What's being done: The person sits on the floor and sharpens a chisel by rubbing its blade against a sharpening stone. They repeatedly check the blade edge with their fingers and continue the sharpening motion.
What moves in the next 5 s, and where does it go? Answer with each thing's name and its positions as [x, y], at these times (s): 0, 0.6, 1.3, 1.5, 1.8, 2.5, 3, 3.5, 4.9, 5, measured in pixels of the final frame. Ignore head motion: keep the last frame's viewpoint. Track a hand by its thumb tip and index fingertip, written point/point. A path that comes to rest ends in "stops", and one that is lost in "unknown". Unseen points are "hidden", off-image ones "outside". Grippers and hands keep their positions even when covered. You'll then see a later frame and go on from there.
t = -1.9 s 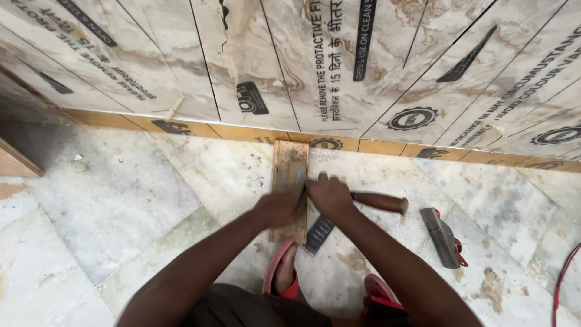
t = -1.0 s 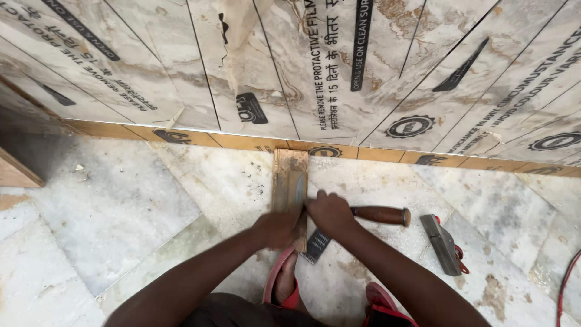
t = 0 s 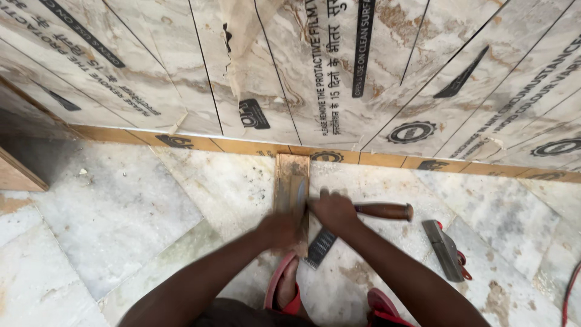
wide chisel with brown wooden handle: [355, 208] [354, 197] [371, 223] [382, 271] [378, 279] [371, 281] [370, 268] [384, 261] [419, 277] [417, 276]
left hand: [299, 231]/[299, 201] [304, 221]/[300, 201] [334, 187]/[329, 173] [364, 230]/[367, 220] [366, 237]/[368, 233] [365, 239]/[376, 228] [344, 230]/[352, 229] [378, 250]/[377, 228] [366, 236]/[366, 219] [366, 236]/[366, 219]
right hand: [315, 208]/[313, 204] [314, 199]/[312, 193] [384, 185]/[356, 185] [407, 230]/[370, 233] [403, 240]/[366, 240] [392, 239]/[357, 244] [398, 243]/[354, 239] [401, 244]/[380, 227] [366, 251]/[393, 232] [367, 252]/[393, 232]

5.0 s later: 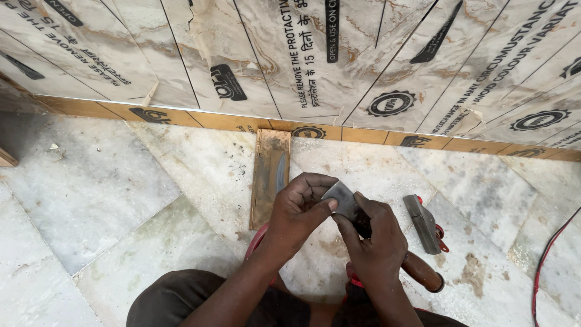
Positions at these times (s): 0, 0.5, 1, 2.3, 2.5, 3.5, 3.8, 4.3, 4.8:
wide chisel with brown wooden handle: [382, 239] [384, 239] [384, 239] [345, 239] [339, 238] [327, 220] [332, 223] [335, 217] [349, 228]
left hand: [334, 202]/[335, 186] [333, 201]/[331, 188] [332, 203]/[329, 190] [334, 200]/[335, 194] [340, 204]/[342, 202] [340, 209]/[339, 204] [342, 210]/[345, 207] [342, 203]/[344, 199] [344, 197]/[348, 196]
right hand: [336, 219]/[361, 197] [337, 217]/[362, 197] [337, 216]/[362, 196] [367, 198]/[337, 204] [362, 199]/[330, 207] outside outside outside/[578, 311] [339, 226]/[344, 218]

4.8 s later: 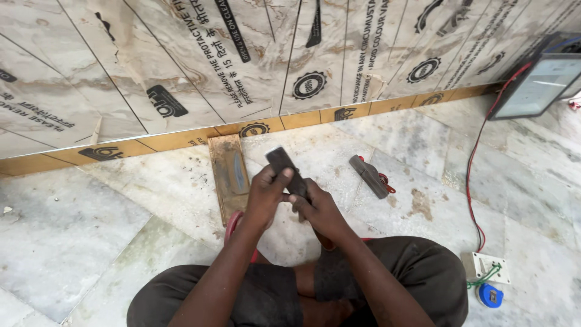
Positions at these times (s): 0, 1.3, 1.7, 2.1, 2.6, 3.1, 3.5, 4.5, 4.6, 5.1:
wide chisel with brown wooden handle: [302, 198] [309, 203] [308, 205] [316, 202] [315, 208] [313, 209] [314, 209] [315, 214] [318, 211] [294, 178]
left hand: [289, 172]/[293, 172] [294, 182]/[299, 178] [286, 182]/[270, 178] [262, 195]/[237, 180] [253, 198]/[229, 180] [254, 196]/[229, 180] [255, 195]/[232, 182] [255, 197]/[233, 184] [255, 196]/[234, 183] [215, 189]/[210, 178]
right hand: [294, 199]/[298, 193] [301, 197]/[301, 203] [304, 195]/[298, 202] [322, 187]/[313, 184] [326, 185]/[311, 185] [327, 185]/[310, 187] [327, 186]/[310, 187] [329, 189]/[317, 187] [330, 188]/[319, 184] [260, 186]/[257, 172]

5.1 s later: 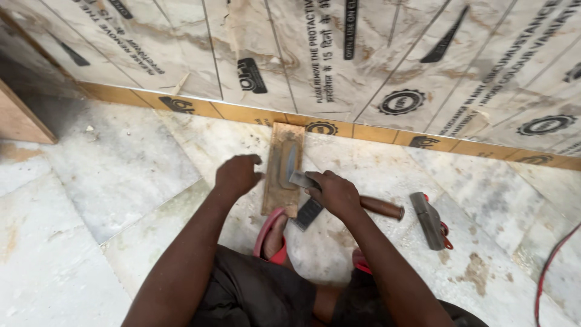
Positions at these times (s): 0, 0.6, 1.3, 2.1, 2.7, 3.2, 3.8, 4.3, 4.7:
wide chisel with brown wooden handle: [346, 195] [330, 179] [333, 186] [332, 182] [331, 169] [332, 166] [333, 186] [331, 169] [332, 175]
left hand: [261, 178]/[259, 164] [271, 197]/[280, 167] [278, 206]/[285, 181] [284, 201]/[291, 182] [283, 192]/[290, 164] [282, 193]/[289, 169] [284, 200]/[289, 169] [285, 192]/[289, 156] [288, 198]/[288, 164]
right hand: [307, 190]/[308, 174] [293, 185]/[287, 173] [295, 181]/[293, 173] [298, 176]/[296, 170] [299, 175]/[299, 169] [301, 169]/[297, 161] [299, 176]/[297, 169] [299, 170]/[297, 162] [301, 174]/[296, 162]

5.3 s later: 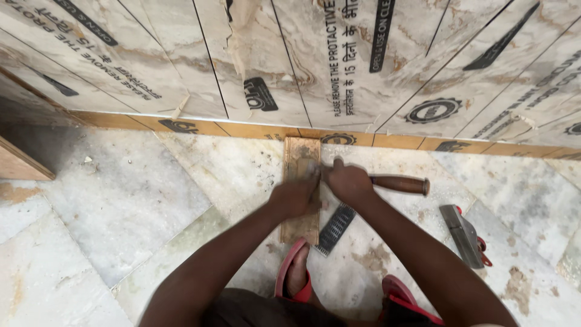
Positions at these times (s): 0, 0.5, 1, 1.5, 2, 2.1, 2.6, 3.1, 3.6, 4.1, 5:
wide chisel with brown wooden handle: [367, 180] [371, 206] [367, 195] [364, 181] [366, 201] [366, 193] [363, 181] [367, 202] [363, 184] stops
left hand: [322, 211]/[314, 172] [322, 217]/[317, 184] [321, 222]/[315, 187] [319, 215]/[315, 181] [318, 224]/[318, 188] [315, 221]/[315, 184] [316, 216]/[313, 183] [312, 224]/[314, 186] [320, 219]/[312, 184] [325, 212]/[318, 176] [325, 209]/[317, 177]
right hand: [326, 180]/[331, 169] [328, 200]/[322, 184] [328, 198]/[327, 191] [325, 188]/[322, 180] [326, 194]/[321, 186] [327, 191]/[322, 181] [328, 193]/[326, 186] [327, 195]/[319, 187] [324, 188]/[322, 175] [328, 188]/[328, 177] [326, 184]/[323, 176]

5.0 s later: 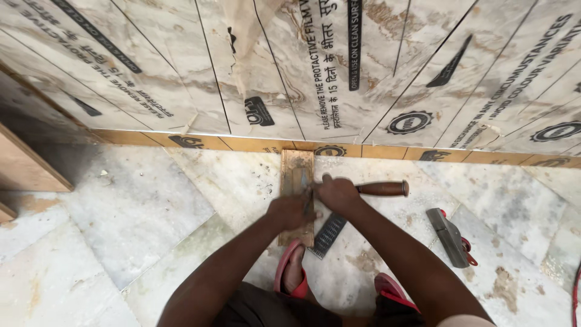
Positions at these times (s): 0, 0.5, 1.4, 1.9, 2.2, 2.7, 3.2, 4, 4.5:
wide chisel with brown wooden handle: [353, 189] [388, 257] [419, 298] [416, 294] [409, 286] [415, 291] [418, 296] [407, 299] [383, 280]
left hand: [317, 215]/[309, 186] [367, 236]/[357, 202] [434, 264]/[440, 249] [434, 254]/[439, 252] [443, 256]/[430, 250] [425, 251]/[426, 236] [424, 254]/[413, 243] [425, 257]/[419, 243] [384, 234]/[381, 231]
right hand: [317, 192]/[315, 186] [410, 216]/[370, 222] [440, 253]/[394, 263] [436, 256]/[389, 258] [427, 248]/[387, 254] [442, 247]/[395, 245] [445, 249]/[400, 251] [430, 242]/[392, 255] [390, 260]/[370, 259]

